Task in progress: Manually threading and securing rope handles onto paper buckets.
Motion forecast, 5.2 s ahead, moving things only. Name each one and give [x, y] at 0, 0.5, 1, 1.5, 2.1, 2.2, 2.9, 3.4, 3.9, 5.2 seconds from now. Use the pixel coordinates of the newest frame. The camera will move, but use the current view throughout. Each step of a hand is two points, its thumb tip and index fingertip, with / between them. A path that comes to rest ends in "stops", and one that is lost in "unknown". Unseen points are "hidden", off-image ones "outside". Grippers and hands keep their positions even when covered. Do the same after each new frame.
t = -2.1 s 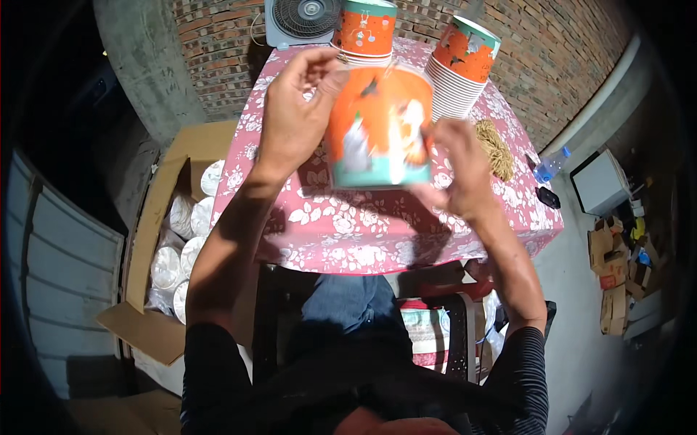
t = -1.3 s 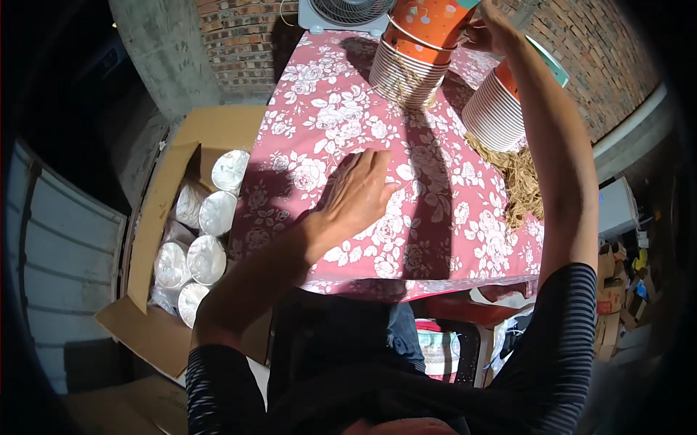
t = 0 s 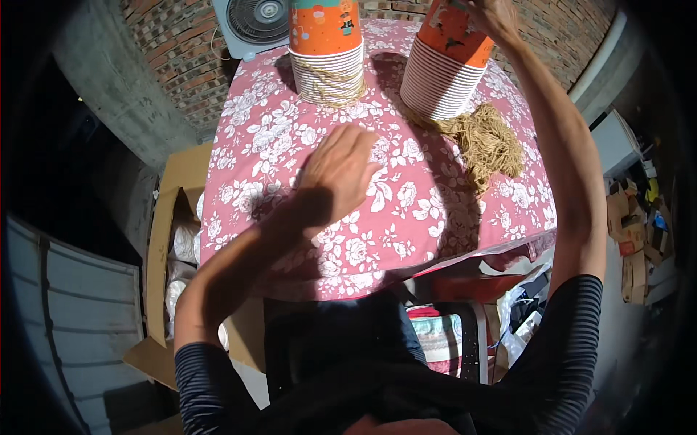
orange Halloween paper bucket: [456, 33] [444, 35] [442, 25] [391, 72] [310, 164] [310, 163] [315, 172] stops
tan rope strand: hidden hidden hidden hidden hidden [483, 182] [436, 254] [416, 282] [410, 285] [403, 283]
left hand: [370, 163]/[368, 136] [433, 91]/[433, 86] [428, 94]/[426, 88] [456, 39]/outside [331, 211]/[328, 195] [337, 208]/[330, 188] [406, 284]/[411, 257] [409, 290]/[409, 277] [404, 301]/[405, 284] [401, 288]/[398, 275]
right hand: [452, 2]/[459, 2] outside outside unknown

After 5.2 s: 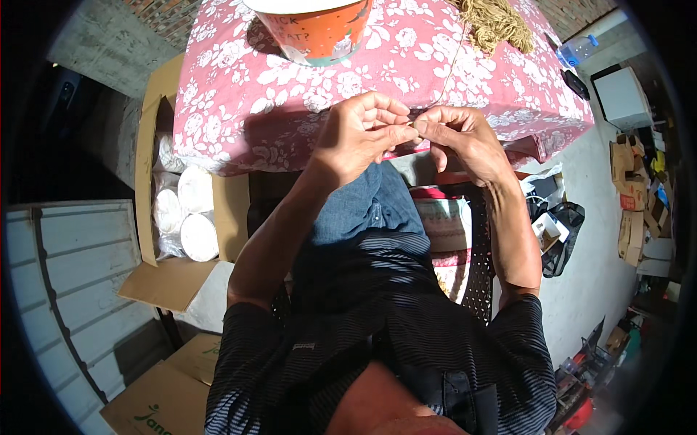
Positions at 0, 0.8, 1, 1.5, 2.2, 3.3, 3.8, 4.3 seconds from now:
orange Halloween paper bucket: [311, 20] [311, 20] [311, 20] [311, 20] [311, 20] [329, 7] [336, 5] [345, 6]
tan rope strand: [413, 124] [400, 128] [395, 137] [398, 127] [404, 123] [379, 47] [378, 45] [382, 41]
left hand: [410, 129]/[405, 117] [389, 117]/[383, 104] [390, 130]/[384, 112] [377, 140]/[374, 118] [360, 125]/[356, 103] [351, 48]/[354, 21] [360, 47]/[359, 22] [368, 29]/[373, 25]
right hand: [420, 122]/[414, 131] [430, 116]/[418, 98] [403, 122]/[392, 121] [418, 118]/[415, 127] [413, 121]/[414, 128] [387, 53]/[394, 53] [384, 52]/[393, 51] [382, 52]/[391, 52]

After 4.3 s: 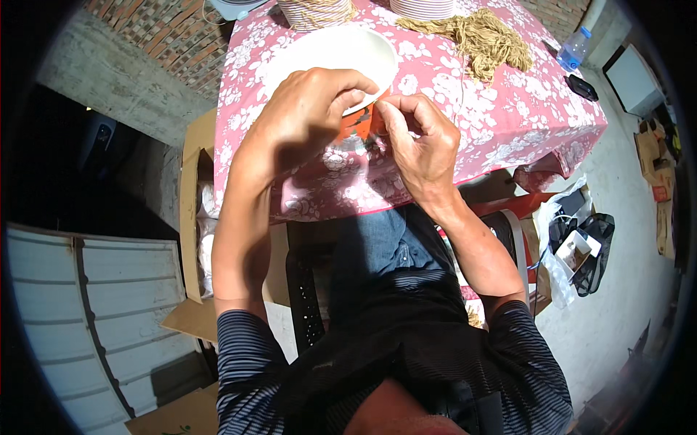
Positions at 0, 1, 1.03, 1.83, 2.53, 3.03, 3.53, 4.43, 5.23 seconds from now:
orange Halloween paper bucket: [340, 74] [312, 88] [312, 88] [312, 78] stops
tan rope strand: [379, 100] [373, 66] [374, 66] [401, 87] [385, 104] [400, 104] [389, 101] [384, 99] [383, 94]
left hand: [362, 93]/[368, 87] [378, 61]/[381, 58] [379, 63]/[382, 61] [387, 89]/[379, 98] [381, 87]/[383, 71] [385, 110]/[387, 96] [376, 101]/[376, 100] [366, 100]/[364, 97] [370, 92]/[368, 95]
right hand: [380, 111]/[389, 109] [371, 113]/[369, 79] [378, 113]/[376, 79] [433, 98]/[408, 89] [389, 117]/[392, 118] [404, 104]/[397, 115] [392, 107]/[385, 107] [390, 105]/[389, 105] [389, 110]/[391, 96]

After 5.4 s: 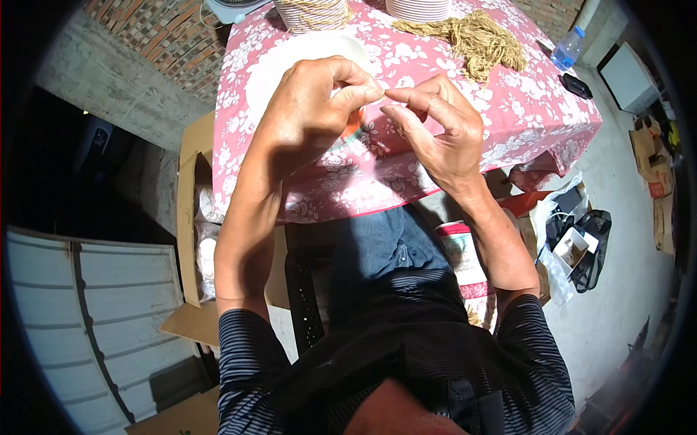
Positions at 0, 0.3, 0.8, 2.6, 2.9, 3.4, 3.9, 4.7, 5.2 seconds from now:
orange Halloween paper bucket: [311, 76] [311, 76] [311, 76] [355, 89] [353, 88] [283, 98] [282, 98] [289, 95] [300, 100]
tan rope strand: [382, 94] [386, 94] [383, 98] [408, 71] [388, 23] [369, 80] [408, 45] [446, 52] [470, 25]
left hand: [369, 92]/[365, 96] [374, 90]/[368, 93] [369, 88]/[370, 81] [358, 119]/[365, 98] [279, 109]/[297, 97] [356, 137]/[342, 104] [302, 120]/[300, 113] [281, 118]/[279, 109] [255, 75]/[263, 66]
right hand: [386, 110]/[391, 93] [390, 106]/[394, 92] [396, 108]/[400, 101] outside outside [372, 92]/[366, 85] [508, 21]/outside [519, 46]/[509, 21] [551, 25]/[524, 6]

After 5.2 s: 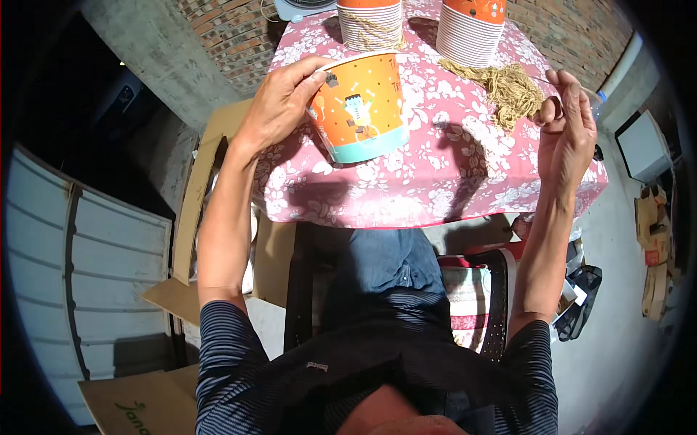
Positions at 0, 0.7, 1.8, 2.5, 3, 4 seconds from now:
orange Halloween paper bucket: [358, 107] [373, 118] [376, 130] [363, 100] [353, 104] [354, 106]
tan rope strand: [512, 78] [402, 48] [411, 76] [445, 69] [405, 131] [386, 131]
left hand: [323, 73]/[329, 68] [364, 76]/[367, 70] [354, 104]/[353, 101] [372, 132]/[372, 122] [372, 134]/[373, 122] [370, 135]/[372, 112]
right hand: [577, 90]/[559, 70] [414, 52]/[404, 48] [415, 77]/[407, 72] [470, 41]/[451, 37] [421, 138]/[418, 156] [395, 143]/[398, 148]

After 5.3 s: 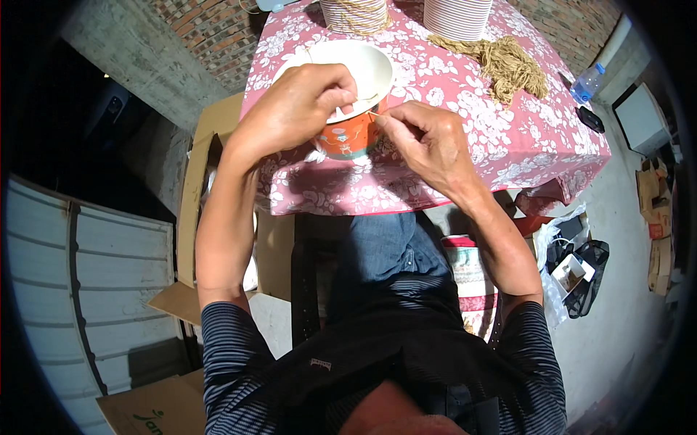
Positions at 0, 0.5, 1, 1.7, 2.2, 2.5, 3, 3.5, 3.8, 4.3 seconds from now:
tan rope strand: [368, 110] [378, 110] [399, 101] [391, 90] [385, 102] [380, 113] [385, 116] [377, 112] [377, 114] [378, 120]
left hand: [346, 97]/[344, 98] [374, 92]/[374, 94] [385, 102]/[381, 109] [379, 100]/[375, 111] [376, 97]/[376, 95] [369, 112]/[375, 96] [375, 125]/[381, 111] [373, 123]/[367, 102] [369, 125]/[352, 110] [375, 127]/[367, 124]
right hand: [386, 121]/[390, 125] [383, 127]/[385, 126] [413, 114]/[412, 102] [386, 127]/[386, 95] [388, 115]/[389, 112] [384, 125]/[384, 132] [397, 122]/[386, 137] [382, 126]/[374, 118] [386, 132]/[382, 127] [386, 129]/[385, 122]

